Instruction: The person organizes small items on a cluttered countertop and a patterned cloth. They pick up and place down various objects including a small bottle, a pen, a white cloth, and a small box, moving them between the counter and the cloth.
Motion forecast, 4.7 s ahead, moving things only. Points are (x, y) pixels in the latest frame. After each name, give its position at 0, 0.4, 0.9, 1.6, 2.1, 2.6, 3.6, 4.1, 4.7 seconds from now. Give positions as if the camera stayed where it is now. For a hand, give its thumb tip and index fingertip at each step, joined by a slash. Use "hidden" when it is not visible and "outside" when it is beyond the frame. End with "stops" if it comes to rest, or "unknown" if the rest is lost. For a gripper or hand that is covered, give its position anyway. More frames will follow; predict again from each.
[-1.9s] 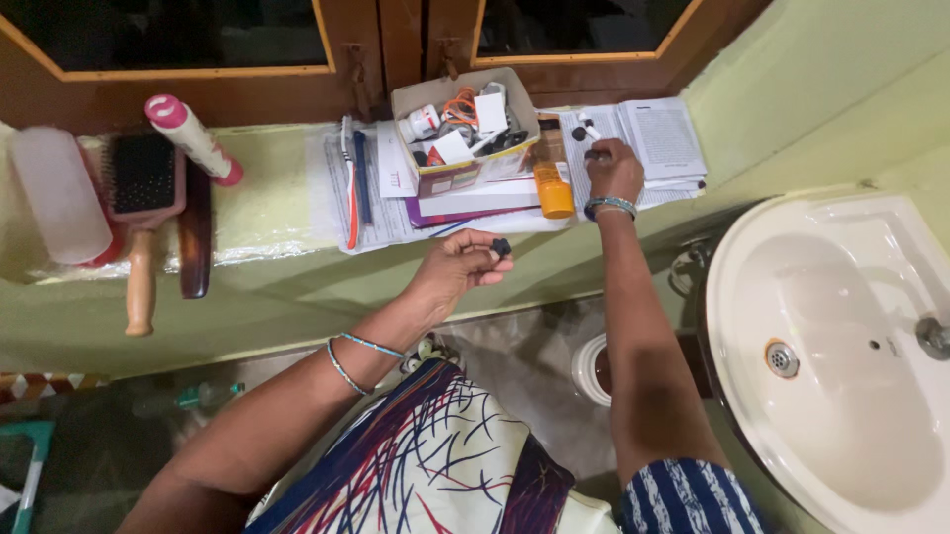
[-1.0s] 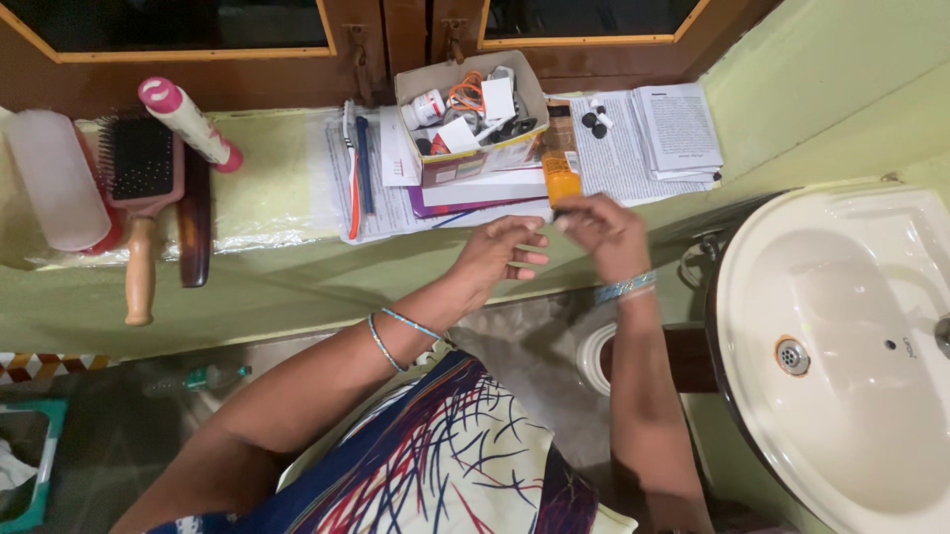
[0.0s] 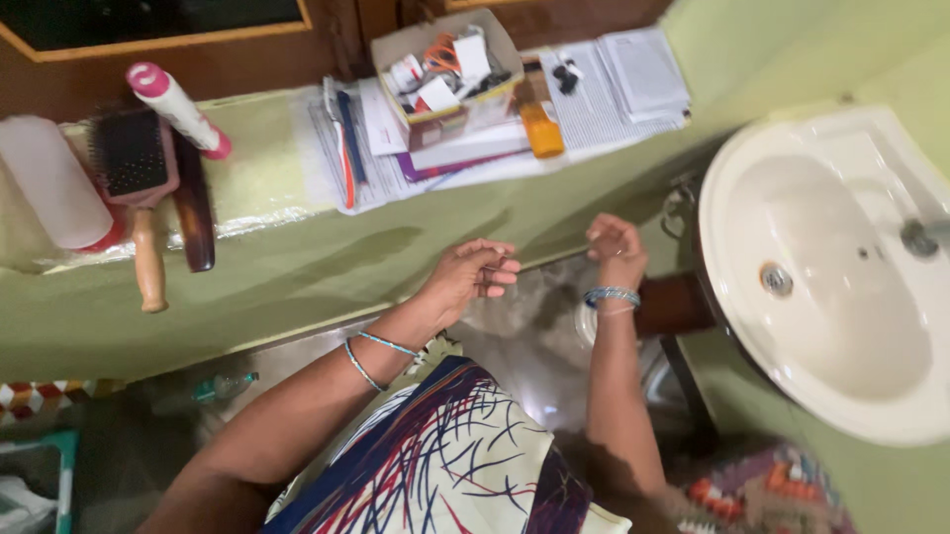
left hand: (495, 252)/(509, 251) (507, 430)/(521, 431) outside outside outside outside outside outside outside
right hand: (598, 234)/(605, 219) (573, 441)/(581, 427) outside outside outside outside outside outside outside

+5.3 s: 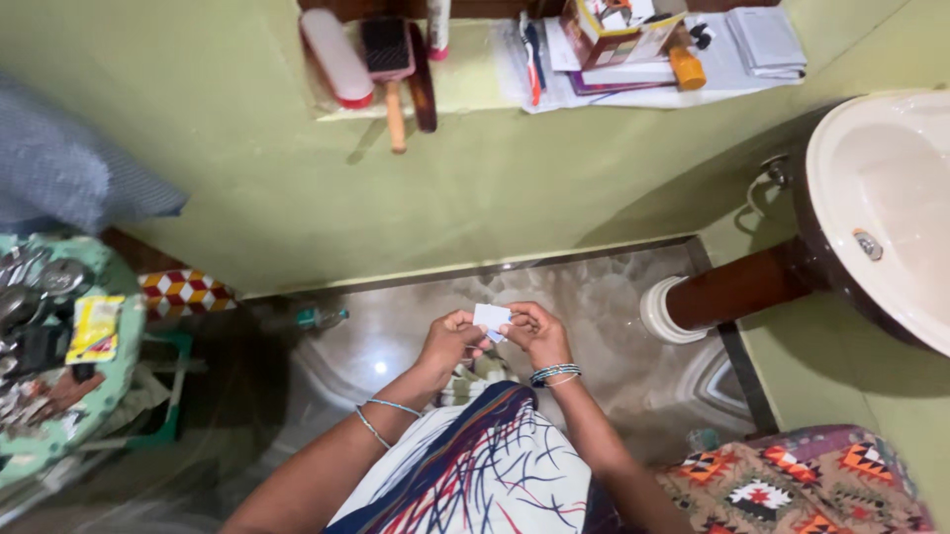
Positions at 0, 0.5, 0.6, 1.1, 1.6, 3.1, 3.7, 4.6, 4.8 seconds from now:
small white and blue packet: (491, 319) (571, 160) (608, 111) outside outside hidden hidden hidden hidden
left hand: (483, 328)/(484, 326) (549, 176)/(552, 168) (565, 141)/(569, 129) (553, 89)/(559, 84) (535, 110)/(541, 105) outside outside outside outside
right hand: (502, 329)/(505, 310) (579, 169)/(582, 164) (616, 120)/(622, 117) outside (602, 16)/outside outside/(616, 532) outside outside outside

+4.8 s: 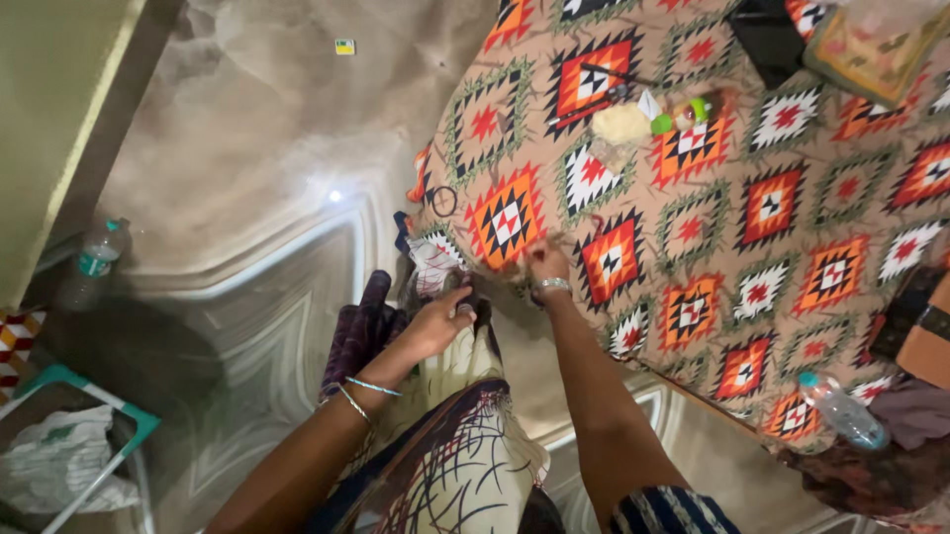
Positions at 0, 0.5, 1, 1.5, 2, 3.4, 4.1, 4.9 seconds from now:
small red wrapper: (534, 248) (512, 259) (485, 273) (451, 290) (360, 306) outside hidden hidden
dark red string: (591, 221) (591, 221) (599, 221) (432, 275) (337, 310) outside hidden hidden
left hand: (474, 316)/(468, 287) (431, 340)/(435, 320) (458, 325)/(460, 309) (431, 287)/(424, 259) (301, 330)/(316, 320) outside unknown
right hand: (528, 252)/(532, 250) (475, 298)/(470, 293) (599, 224)/(610, 224) (449, 260)/(439, 272) (359, 318)/(334, 290) outside unknown

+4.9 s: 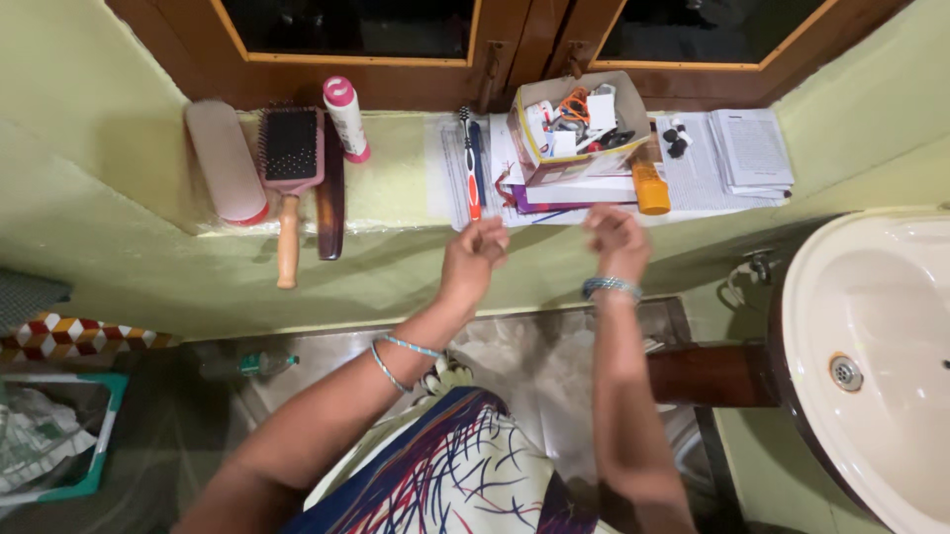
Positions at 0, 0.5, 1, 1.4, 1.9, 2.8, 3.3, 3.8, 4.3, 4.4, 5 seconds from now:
left hand: (498, 245)/(501, 224) (496, 447)/(505, 422) outside outside outside outside outside outside outside outside outside
right hand: (601, 222)/(602, 212) (518, 444)/(521, 431) outside outside outside outside outside outside outside outside outside

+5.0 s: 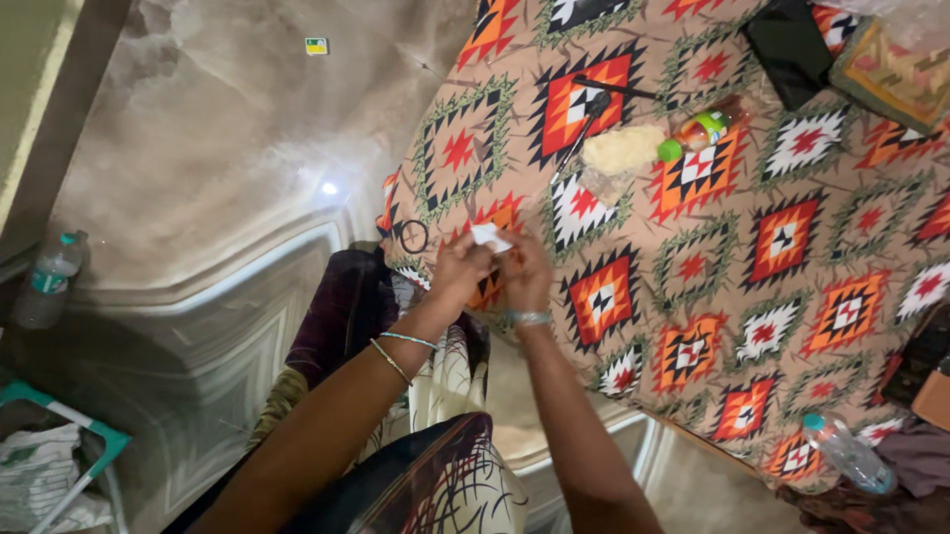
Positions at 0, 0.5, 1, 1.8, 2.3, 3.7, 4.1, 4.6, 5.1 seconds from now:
small white paper square: (490, 237) (440, 249) (409, 332) (42, 462) outside hidden hidden hidden hidden
black toothbrush: (580, 135) (583, 128) (527, 275) (98, 330) outside hidden hidden hidden hidden
left hand: (491, 244)/(498, 236) (436, 260)/(443, 255) (399, 343)/(401, 339) (30, 494)/(36, 469) outside unknown
right hand: (505, 246)/(506, 232) (543, 179)/(553, 155) (501, 303)/(513, 300) (118, 429)/(113, 375) outside unknown

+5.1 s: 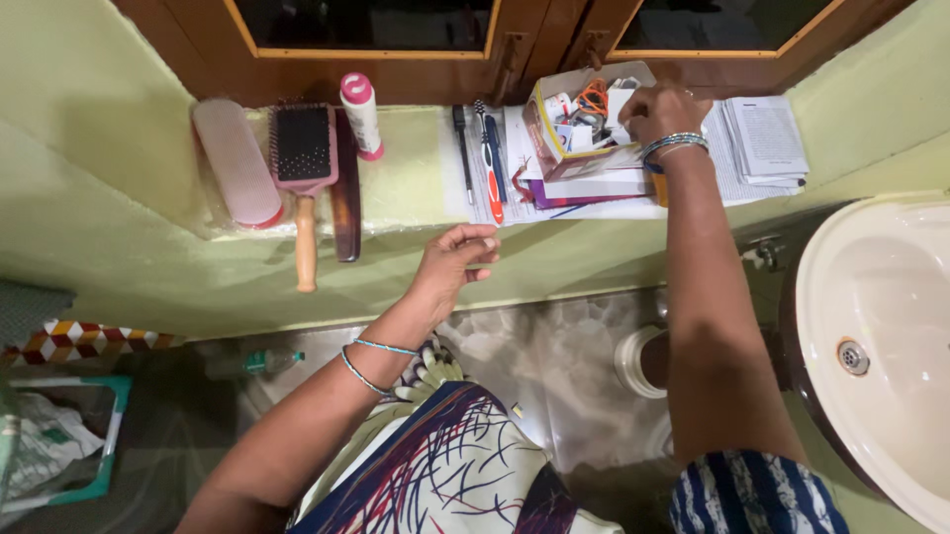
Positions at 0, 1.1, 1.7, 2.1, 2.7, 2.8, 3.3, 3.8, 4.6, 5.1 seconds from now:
left hand: (488, 243)/(491, 234) outside outside outside outside outside outside outside outside outside
right hand: (639, 117)/(629, 116) outside outside outside outside outside outside outside outside outside

